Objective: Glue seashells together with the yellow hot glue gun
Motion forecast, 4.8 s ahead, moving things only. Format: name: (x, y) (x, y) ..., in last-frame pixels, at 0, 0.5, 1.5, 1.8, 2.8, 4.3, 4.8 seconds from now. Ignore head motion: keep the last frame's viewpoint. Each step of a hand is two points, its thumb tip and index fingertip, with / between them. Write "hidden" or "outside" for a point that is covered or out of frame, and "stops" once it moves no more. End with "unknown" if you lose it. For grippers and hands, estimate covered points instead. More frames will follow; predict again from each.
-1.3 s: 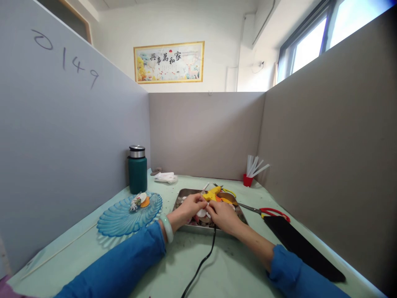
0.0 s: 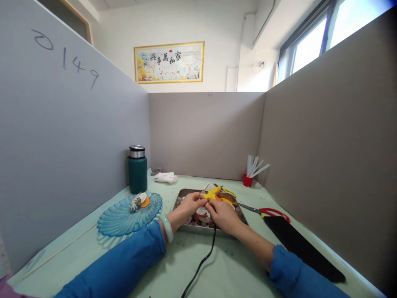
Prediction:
yellow hot glue gun: (212, 194) (212, 194) (212, 194) (212, 194) (212, 194) (221, 192) (219, 196)
small white-pink seashell piece: (204, 199) (204, 200) (204, 199) (203, 197) (192, 198) stops
left hand: (210, 200)/(207, 202) (210, 200)/(206, 203) (210, 201)/(208, 202) (210, 200)/(207, 201) (196, 193)/(195, 194) (199, 195)/(196, 193) (199, 195)/(194, 195)
right hand: (207, 204)/(209, 210) (207, 204)/(209, 211) (207, 203)/(209, 209) (207, 202)/(208, 206) (200, 223)/(210, 216) (214, 201)/(213, 200) (212, 205)/(214, 211)

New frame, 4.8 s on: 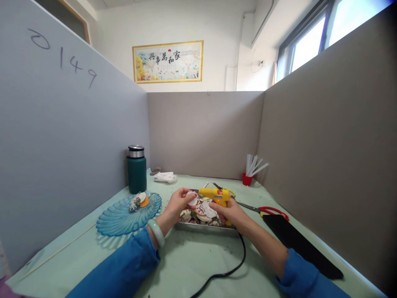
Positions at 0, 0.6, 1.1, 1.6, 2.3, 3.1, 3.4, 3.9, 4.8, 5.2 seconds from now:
yellow hot glue gun: (217, 195) (212, 200) (211, 200) (211, 201) stops

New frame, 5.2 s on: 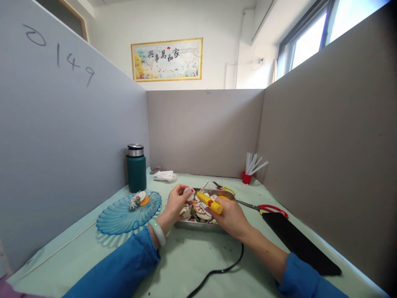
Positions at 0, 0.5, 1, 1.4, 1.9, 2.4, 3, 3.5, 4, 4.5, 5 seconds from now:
yellow hot glue gun: (210, 202) (214, 195) (209, 192) stops
small white-pink seashell piece: (189, 195) (190, 195) (191, 195) (193, 196) (196, 199) stops
left hand: (194, 191)/(189, 190) (194, 191)/(190, 191) (196, 192)/(191, 191) (198, 193)/(194, 193) (200, 195)/(196, 195) (203, 197)/(198, 196) (201, 196)/(197, 196) (200, 195)/(196, 196) (201, 196)/(200, 195) stops
right hand: (208, 207)/(215, 210) (215, 202)/(219, 198) (210, 198)/(214, 193) (209, 196)/(215, 192) (204, 199)/(207, 205) (206, 200)/(209, 208) (206, 199)/(210, 210) stops

